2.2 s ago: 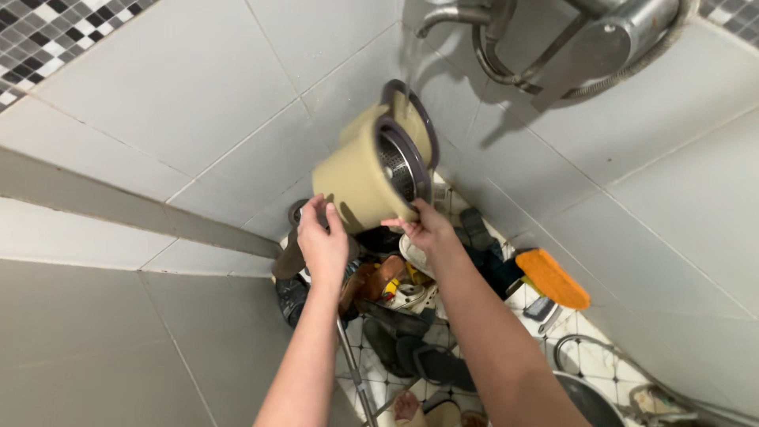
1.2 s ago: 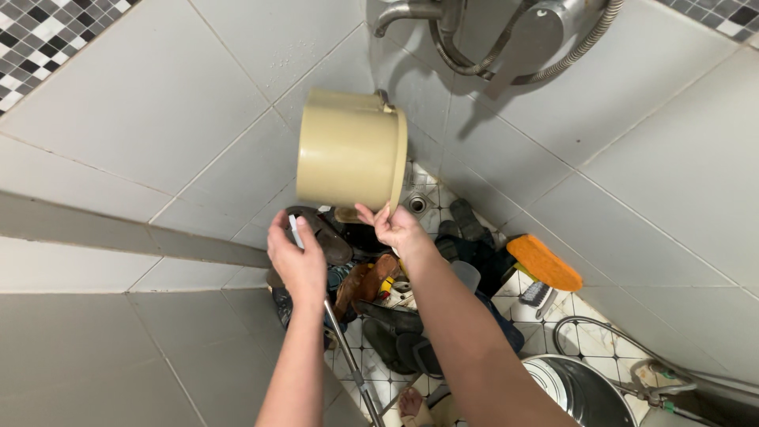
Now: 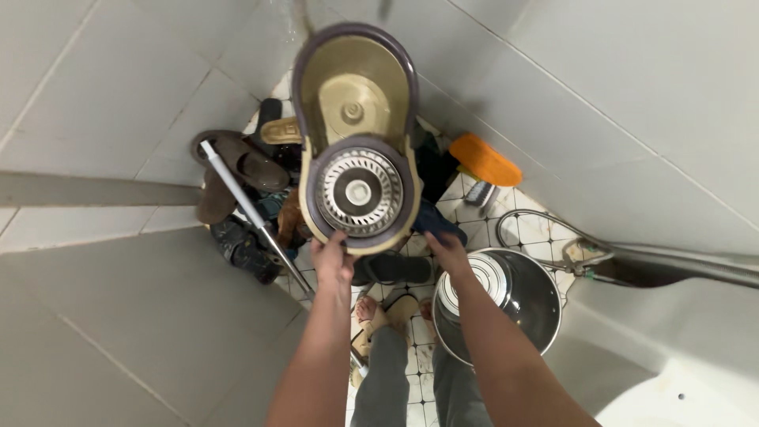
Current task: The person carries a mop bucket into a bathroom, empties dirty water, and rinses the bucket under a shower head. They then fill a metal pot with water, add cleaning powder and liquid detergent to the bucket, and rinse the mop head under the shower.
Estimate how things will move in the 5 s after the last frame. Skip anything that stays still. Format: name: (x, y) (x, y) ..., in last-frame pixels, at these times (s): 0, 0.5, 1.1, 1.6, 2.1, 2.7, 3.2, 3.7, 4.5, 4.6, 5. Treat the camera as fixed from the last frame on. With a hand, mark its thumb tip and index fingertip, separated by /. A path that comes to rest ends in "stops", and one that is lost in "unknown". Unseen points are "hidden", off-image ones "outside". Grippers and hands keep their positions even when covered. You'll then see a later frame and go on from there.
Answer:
beige spin mop bucket: (357, 140) (394, 196) (414, 196) (366, 210) (321, 263) (337, 275) stops
large metal pot: (498, 306) (498, 306) (533, 295) (532, 299) (525, 302) (502, 305) (477, 310) (485, 328) (413, 145) (398, 138) (363, 106)
left hand: (343, 232)/(332, 225) (377, 273)/(367, 264) (399, 272)/(390, 263) (369, 282)/(362, 279) (352, 317)/(354, 313) (453, 330)/(443, 323) (437, 321)/(433, 308) (425, 305)/(415, 305) (356, 184)/(337, 181) (348, 179)/(329, 182) (307, 134)/(293, 137)
right hand: (431, 237)/(446, 236) (506, 318)/(539, 329) (529, 341)/(540, 342) (534, 326)/(559, 334) (524, 296)/(562, 290) (554, 293)/(569, 288) (557, 278)/(567, 278) (579, 241)/(596, 233) (489, 142)/(498, 133) (474, 127)/(482, 119) (431, 71)/(439, 61)

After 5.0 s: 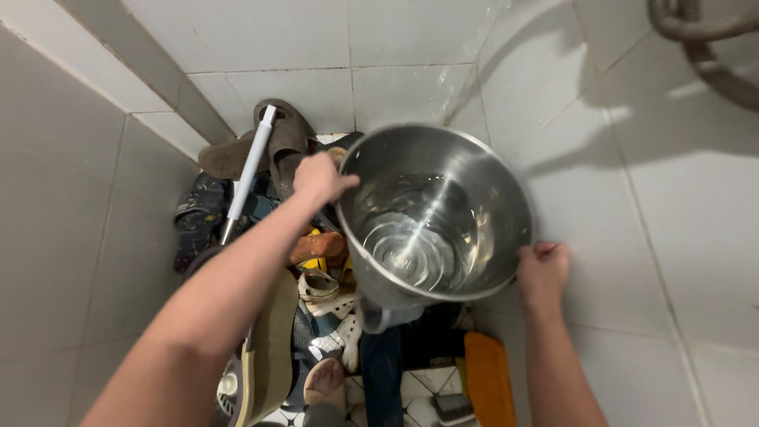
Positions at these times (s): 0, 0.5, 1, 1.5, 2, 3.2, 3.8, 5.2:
large metal pot: (434, 216) (434, 168) (424, 182) (431, 180) (431, 188) (431, 181) (414, 152) (420, 131)
tan-soled sandal: (337, 155) (337, 155) (337, 155) (337, 155) (338, 158) (340, 175) (330, 172) (353, 208)
left hand: (356, 183)/(342, 171) (358, 123)/(343, 121) (359, 144)/(351, 143) (340, 179)/(321, 177) (347, 159)/(331, 167) (338, 183)/(324, 170) (337, 184)/(322, 174) (374, 202)/(364, 191)
right hand: (523, 249)/(539, 249) (514, 214)/(527, 217) (482, 217)/(492, 220) (476, 223)/(492, 216) (480, 226)/(493, 227) (476, 219)/(489, 228) (468, 187)/(474, 186) (478, 159)/(491, 155)

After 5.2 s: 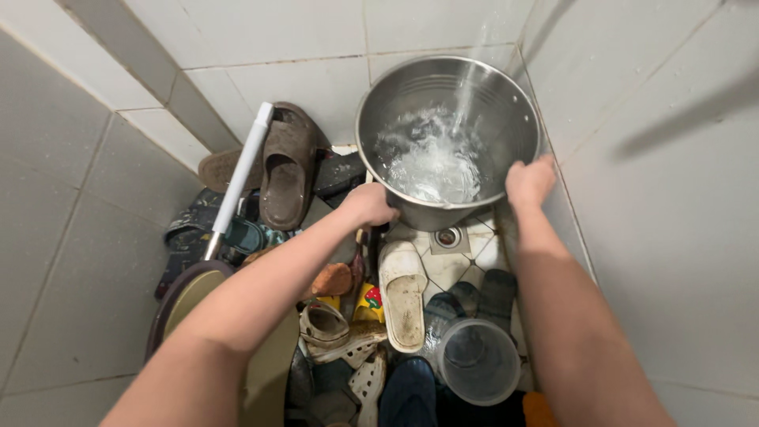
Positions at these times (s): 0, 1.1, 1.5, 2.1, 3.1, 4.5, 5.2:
beige spin mop bucket: (219, 344) (219, 344) (219, 344) (219, 344) (219, 344) (203, 412) outside
tan-soled sandal: (365, 219) hidden hidden (358, 202) stops
left hand: (393, 213)/(380, 202) (510, 17)/(518, 17) outside (211, 147)/(224, 157) outside outside outside
right hand: (523, 163)/(539, 158) (523, 141)/(516, 146) outside outside (320, 288)/(320, 279) outside outside

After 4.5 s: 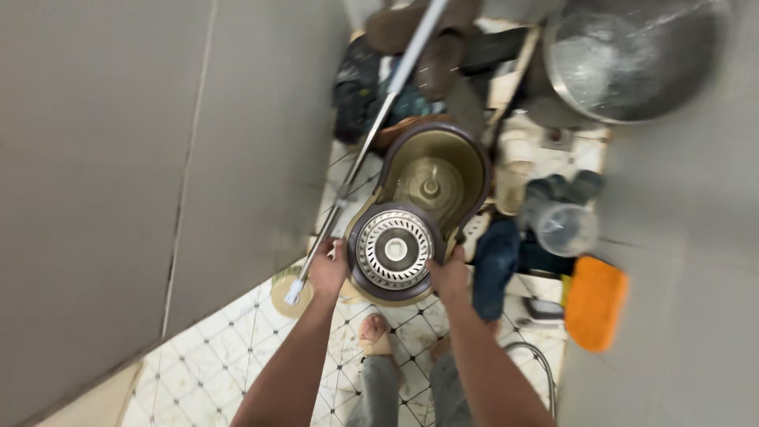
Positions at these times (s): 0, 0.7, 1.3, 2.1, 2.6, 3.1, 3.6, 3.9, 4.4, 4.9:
beige spin mop bucket: (415, 213) (500, 357) (440, 409) (449, 404) stops
left hand: (340, 242)/(332, 241) (424, 314)/(418, 304) (429, 369)/(423, 358) outside outside outside outside/(254, 412) (187, 307)/(185, 253) unknown
right hand: (427, 261)/(452, 248) (474, 398)/(495, 408) outside outside outside outside outside outside/(727, 406) outside unknown

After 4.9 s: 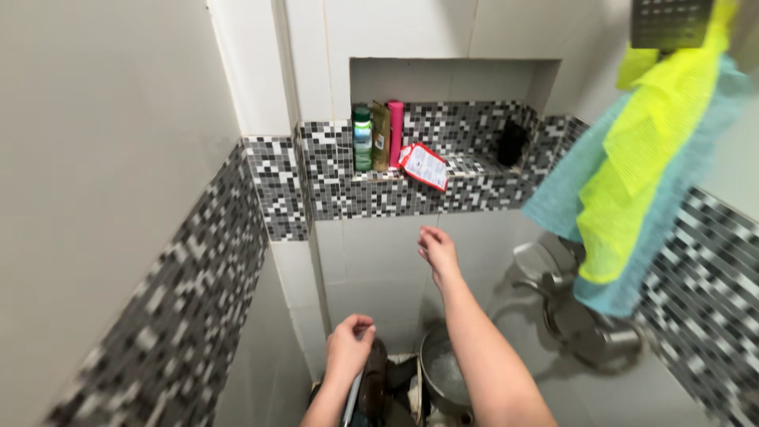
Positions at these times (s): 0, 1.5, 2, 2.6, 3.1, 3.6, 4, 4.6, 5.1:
red and white detergent sachet strip: (423, 166) (460, 189) (461, 402) outside outside outside outside outside outside
left hand: (372, 327)/(368, 322) (395, 284)/(374, 260) (440, 419)/(446, 399) outside outside outside outside outside outside
right hand: (424, 234)/(423, 231) (502, 164)/(487, 153) (540, 393)/(513, 361) outside outside outside outside outside outside

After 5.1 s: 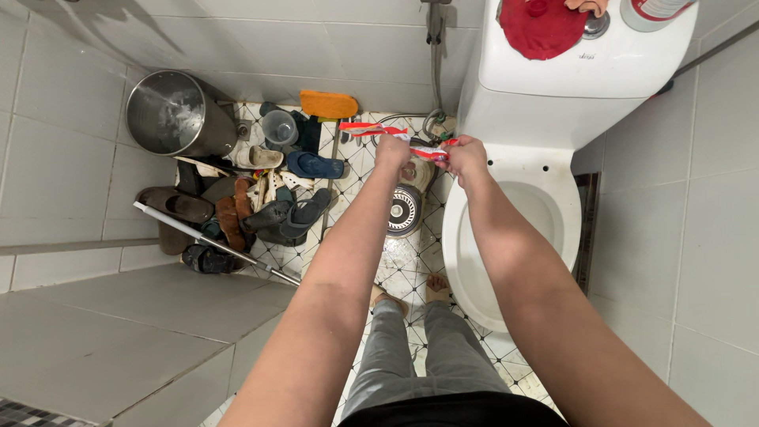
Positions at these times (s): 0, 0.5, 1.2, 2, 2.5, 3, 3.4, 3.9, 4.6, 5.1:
red and white detergent sachet strip: (403, 139) (401, 135) (394, 133) (402, 113) (357, 114) (218, 129) (233, 101) outside outside outside
left hand: (404, 142)/(405, 144) (398, 144)/(394, 139) (393, 145)/(386, 137) (394, 132)/(397, 126) (343, 124)/(347, 114) (213, 149)/(217, 132) (230, 119)/(235, 109) (444, 61)/(441, 44) (471, 12)/outside (441, 5)/outside
right hand: (444, 143)/(444, 147) (439, 138)/(442, 142) (431, 138)/(434, 139) (438, 148)/(443, 141) (397, 147)/(398, 123) (266, 149)/(267, 137) (288, 126)/(290, 115) (560, 2)/outside (564, 20)/(582, 17) (563, 12)/(583, 4)

